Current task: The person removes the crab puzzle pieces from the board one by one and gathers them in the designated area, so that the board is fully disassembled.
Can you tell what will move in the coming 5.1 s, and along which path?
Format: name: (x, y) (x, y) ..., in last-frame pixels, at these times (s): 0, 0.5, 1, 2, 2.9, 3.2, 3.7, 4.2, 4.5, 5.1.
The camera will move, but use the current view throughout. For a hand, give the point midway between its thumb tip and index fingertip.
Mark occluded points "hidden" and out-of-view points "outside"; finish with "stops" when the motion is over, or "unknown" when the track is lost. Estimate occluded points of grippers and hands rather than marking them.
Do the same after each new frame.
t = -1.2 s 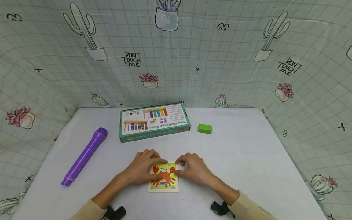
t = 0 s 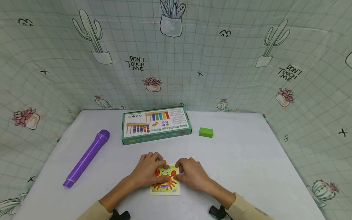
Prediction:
yellow puzzle piece with red crab claw: (173, 172) (173, 172) (173, 172) (173, 172) (173, 172) (173, 172) (174, 171) (174, 171) (180, 168) (206, 156)
right hand: (177, 171) (177, 171) (177, 172) (176, 170) (176, 171) (176, 171) (177, 169) (176, 168) (183, 164) (208, 152)

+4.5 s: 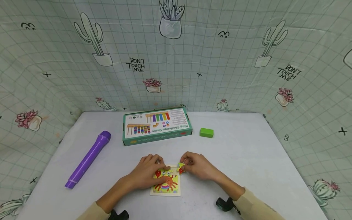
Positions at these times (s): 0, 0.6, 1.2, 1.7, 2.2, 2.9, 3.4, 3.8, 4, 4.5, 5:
yellow puzzle piece with red crab claw: (181, 169) (206, 156) (211, 152) (212, 154) stops
right hand: (183, 164) (208, 153) (213, 149) (213, 151) (213, 152) (213, 152) (213, 152) (213, 151) (213, 151) (197, 155) (176, 171)

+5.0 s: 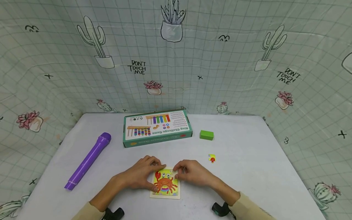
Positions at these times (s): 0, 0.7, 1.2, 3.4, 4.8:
yellow puzzle piece with crab eyes: (166, 174) (166, 174) (166, 174) (167, 173) (177, 165)
right hand: (176, 173) (174, 174) (174, 175) (173, 174) (185, 165)

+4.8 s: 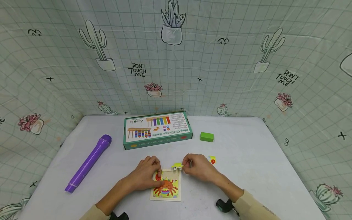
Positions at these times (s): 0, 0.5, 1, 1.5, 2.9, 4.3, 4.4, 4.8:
yellow puzzle piece with crab eyes: (177, 167) (191, 161) (200, 159) (201, 159) (203, 159) hidden hidden (203, 159)
right hand: (185, 167) (198, 161) (206, 159) (208, 159) (209, 160) (186, 156) (183, 158) (173, 167)

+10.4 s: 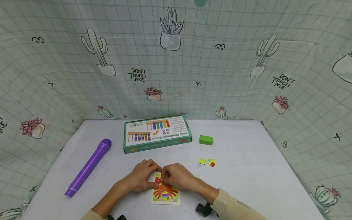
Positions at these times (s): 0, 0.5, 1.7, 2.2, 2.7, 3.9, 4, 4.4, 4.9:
yellow puzzle piece with open red pincer: (158, 180) (158, 180) (158, 180) (158, 179) (160, 178) (186, 161) (188, 160) (192, 160) (193, 160)
right hand: (164, 180) (164, 179) (163, 179) (163, 180) (165, 177) (191, 162) (193, 162) (197, 161) (197, 161)

